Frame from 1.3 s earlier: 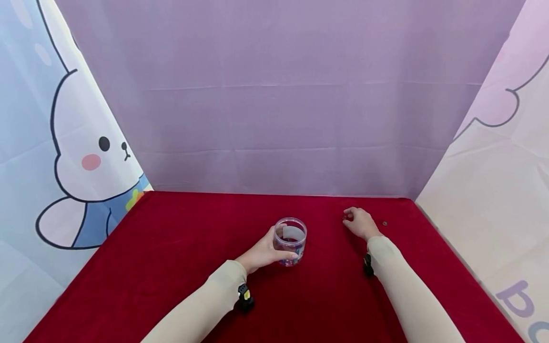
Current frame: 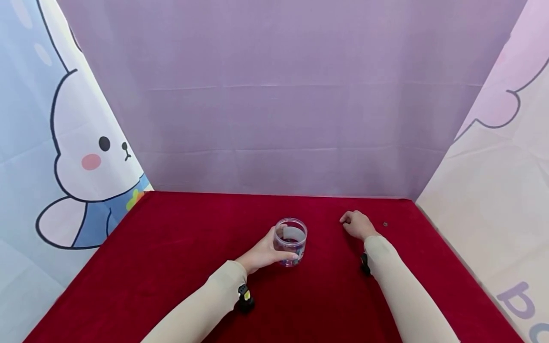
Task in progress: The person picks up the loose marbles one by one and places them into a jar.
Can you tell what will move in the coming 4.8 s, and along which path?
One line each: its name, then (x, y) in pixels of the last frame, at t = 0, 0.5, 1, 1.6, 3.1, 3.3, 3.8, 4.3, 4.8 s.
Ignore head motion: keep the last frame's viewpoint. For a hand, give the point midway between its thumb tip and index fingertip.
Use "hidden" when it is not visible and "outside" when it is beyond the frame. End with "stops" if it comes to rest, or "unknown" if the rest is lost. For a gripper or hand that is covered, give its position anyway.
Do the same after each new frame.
greenish glass marble: (347, 219) (347, 219) (345, 218) (337, 216) (313, 217) (310, 218) (299, 225) (294, 231) hidden
right hand: (342, 225) (341, 224) (339, 221) (333, 219) (310, 220) (306, 221) (297, 229) (291, 236) (293, 236)

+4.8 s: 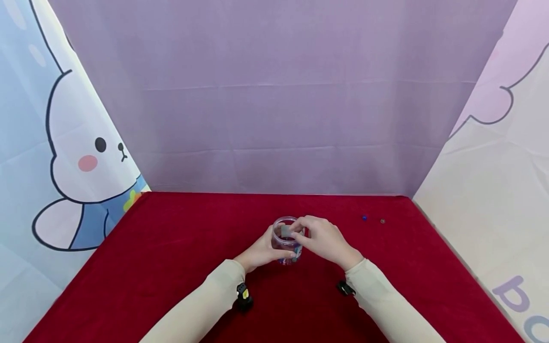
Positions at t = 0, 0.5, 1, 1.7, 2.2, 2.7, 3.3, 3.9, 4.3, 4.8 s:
right hand: (290, 236) (295, 232) (309, 222) (332, 219) (344, 220) (353, 218) (360, 217) (361, 218) (362, 219) (363, 222)

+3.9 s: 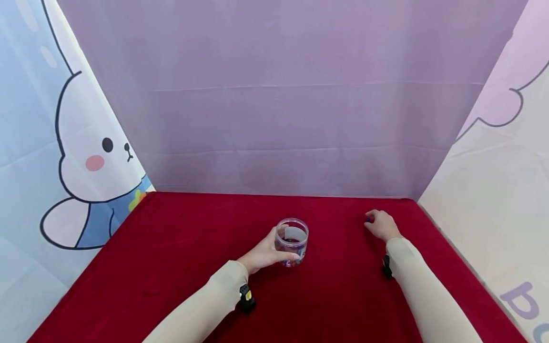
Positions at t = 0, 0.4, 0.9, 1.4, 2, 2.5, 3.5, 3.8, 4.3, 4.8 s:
blue glass marble: (370, 219) (369, 220) (370, 221) (369, 221) (368, 220) (361, 217) (339, 215) (331, 215) (322, 215) (308, 221)
right hand: (365, 221) (367, 222) (367, 225) (367, 225) (365, 223) (357, 219) (335, 218) (327, 217) (318, 218) (304, 224)

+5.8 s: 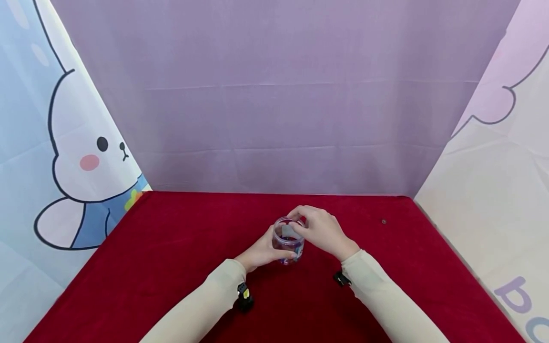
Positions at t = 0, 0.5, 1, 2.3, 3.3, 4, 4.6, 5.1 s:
right hand: (288, 223) (295, 221) (304, 219) (343, 220) (374, 220) (384, 222) stops

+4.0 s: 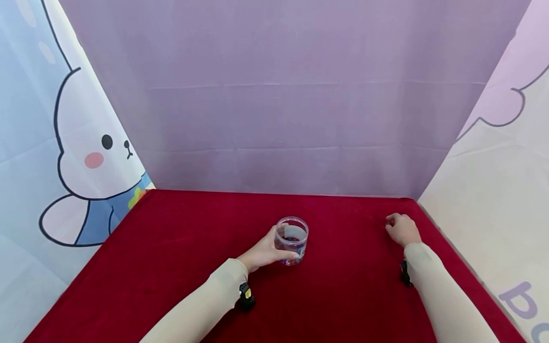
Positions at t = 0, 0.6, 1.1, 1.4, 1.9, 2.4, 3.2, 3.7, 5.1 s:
dark gray-green glass marble: (389, 223) (388, 223) (388, 224) (388, 225) (386, 225) (384, 224) (369, 219) (352, 217) (319, 218)
right hand: (387, 224) (385, 224) (385, 226) (387, 228) (385, 227) (383, 227) (367, 221) (350, 219) (317, 221)

